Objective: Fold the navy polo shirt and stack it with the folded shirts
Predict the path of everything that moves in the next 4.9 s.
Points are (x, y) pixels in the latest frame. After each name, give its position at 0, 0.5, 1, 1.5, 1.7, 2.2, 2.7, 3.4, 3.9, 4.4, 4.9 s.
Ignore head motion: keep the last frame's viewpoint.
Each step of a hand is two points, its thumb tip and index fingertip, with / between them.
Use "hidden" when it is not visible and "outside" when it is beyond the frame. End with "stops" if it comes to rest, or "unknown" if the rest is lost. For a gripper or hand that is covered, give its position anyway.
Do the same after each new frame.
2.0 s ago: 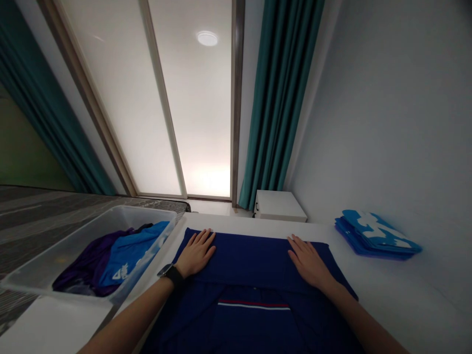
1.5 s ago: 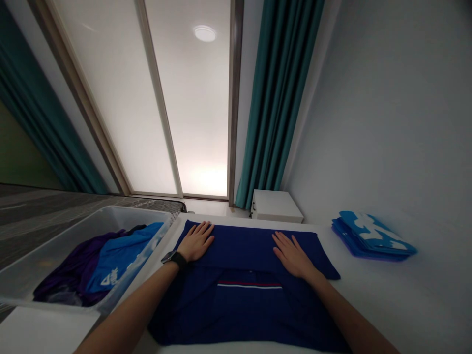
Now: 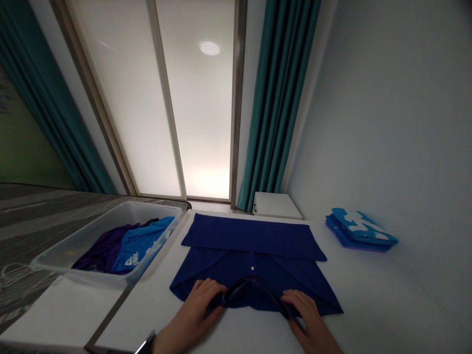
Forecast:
navy polo shirt: (251, 261) (253, 268) (253, 268) (253, 268) (253, 268) (252, 263) (251, 262) (251, 243) (252, 256) stops
left hand: (216, 308)/(227, 297) (235, 329)/(248, 298) outside/(252, 321) (224, 241)/(234, 238) (218, 226)/(226, 224) (210, 220)/(212, 219) (206, 220)/(206, 219) (201, 202)/(202, 203) (179, 257)/(183, 257) (178, 268)/(183, 266) (177, 270)/(182, 267)
right hand: (291, 314)/(280, 301) (284, 313)/(271, 296) (274, 352)/(254, 320) (285, 249)/(274, 243) (286, 232)/(277, 228) (294, 229)/(290, 227) (296, 227)/(294, 228) (307, 214)/(304, 215) (330, 278)/(323, 274) (335, 291)/(325, 283) (336, 291)/(326, 284)

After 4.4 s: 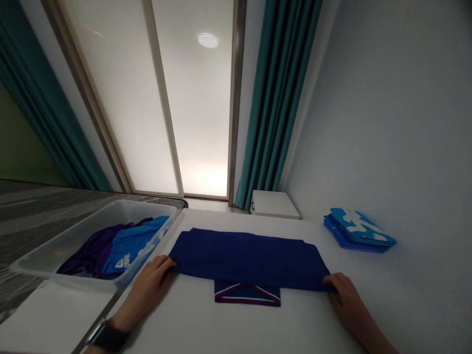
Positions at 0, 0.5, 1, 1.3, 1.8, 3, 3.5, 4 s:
navy polo shirt: (249, 260) (247, 259) (248, 260) (248, 264) (248, 264) (248, 264) (253, 268) (246, 273)
left hand: (171, 271)/(176, 268) (169, 273)/(175, 270) (172, 271)/(179, 268) (230, 264)/(236, 246) (242, 257)/(243, 243) (224, 273)/(219, 251) (190, 253)/(194, 251) (241, 271)/(245, 252)
right hand: (332, 293)/(323, 285) (333, 294)/(324, 286) (329, 288)/(319, 284) (266, 263)/(259, 247) (245, 255)/(244, 240) (252, 257)/(247, 241) (260, 258)/(254, 242) (242, 265)/(244, 249)

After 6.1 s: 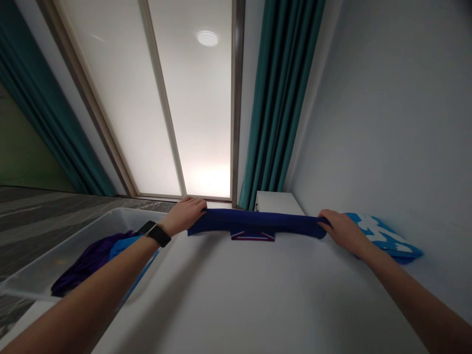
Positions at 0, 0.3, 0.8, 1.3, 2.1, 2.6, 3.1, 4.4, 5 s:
navy polo shirt: (257, 223) (257, 264) (256, 275) (255, 274) (253, 281) (253, 286) (251, 299) (256, 292) (258, 288)
left hand: (206, 213)/(204, 214) (188, 272)/(195, 274) (183, 293)/(193, 290) (184, 293)/(192, 290) (182, 301)/(194, 298) (189, 330)/(200, 323) (170, 285)/(179, 278) (180, 319)/(183, 307) (180, 330)/(190, 330)
right hand: (319, 224)/(318, 225) (340, 296)/(326, 291) (348, 317)/(338, 310) (350, 319)/(341, 312) (226, 295)/(213, 292) (201, 290)/(191, 273) (204, 315)/(196, 289) (206, 262)/(209, 262) (207, 257)/(213, 255)

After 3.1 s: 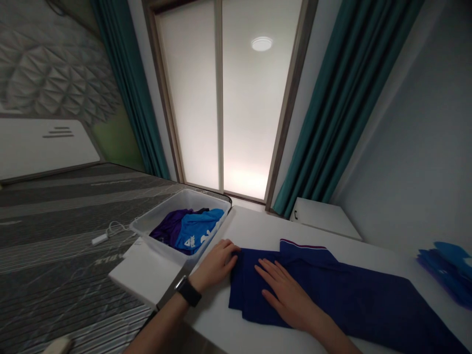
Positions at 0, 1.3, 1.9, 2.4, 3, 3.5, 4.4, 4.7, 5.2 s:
navy polo shirt: (317, 293) (316, 290) (317, 287) (320, 290) stops
left hand: (236, 256)/(241, 254) (246, 287)/(246, 279) (243, 297)/(251, 299) (248, 255)/(252, 251) (249, 263)/(251, 250) (243, 293)/(253, 283) (230, 248)/(235, 241) (237, 243)/(240, 244) (246, 254)/(250, 244)
right hand: (263, 292)/(254, 268) (259, 248)/(261, 250) (261, 244)/(265, 245) (286, 247)/(284, 247) (275, 244)/(275, 245) (277, 242)/(281, 245) (254, 293)/(247, 265) unknown

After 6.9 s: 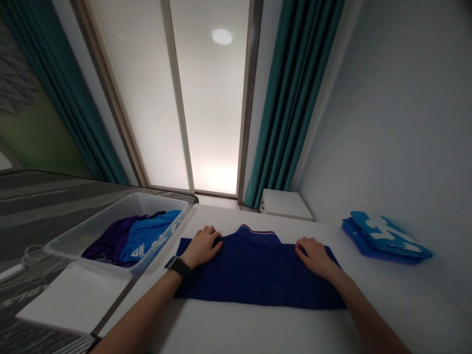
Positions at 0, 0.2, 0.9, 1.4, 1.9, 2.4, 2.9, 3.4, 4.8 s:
left hand: (221, 242)/(222, 239) (218, 242)/(219, 240) (212, 234)/(217, 232) (245, 274)/(247, 251) (236, 278)/(243, 254) (289, 269)/(297, 262) (324, 265)/(316, 263) (318, 257)/(311, 254) (225, 233)/(228, 232)
right hand: (296, 246)/(297, 251) (296, 242)/(295, 247) (295, 248)/(292, 242) (293, 252)/(289, 243) (297, 261)/(292, 249) (330, 264)/(318, 259) (353, 313)/(340, 303) (360, 319)/(343, 312) (285, 254)/(276, 243)

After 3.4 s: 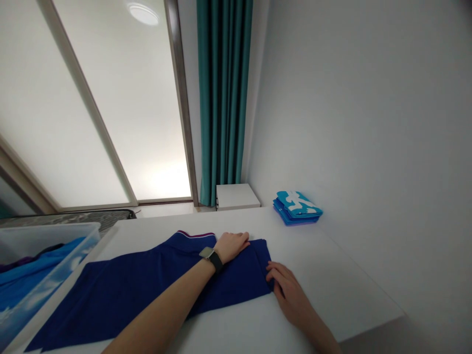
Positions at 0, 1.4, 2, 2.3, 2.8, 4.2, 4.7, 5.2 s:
navy polo shirt: (167, 282) (175, 286) (171, 284) (174, 283) (169, 283) (159, 293) (169, 294) (167, 297)
left hand: (250, 243)/(246, 241) (149, 251)/(157, 247) (156, 255)/(167, 242) (159, 253)/(162, 249) (149, 255)/(162, 244) (126, 312)/(131, 313) (150, 284)/(155, 260) (123, 329)/(137, 324)
right hand: (279, 284)/(267, 284) (218, 251)/(210, 243) (221, 252)/(210, 240) (220, 251)/(208, 240) (217, 248)/(209, 247) (214, 280)/(215, 287) (209, 267)/(207, 245) (224, 310)/(208, 309)

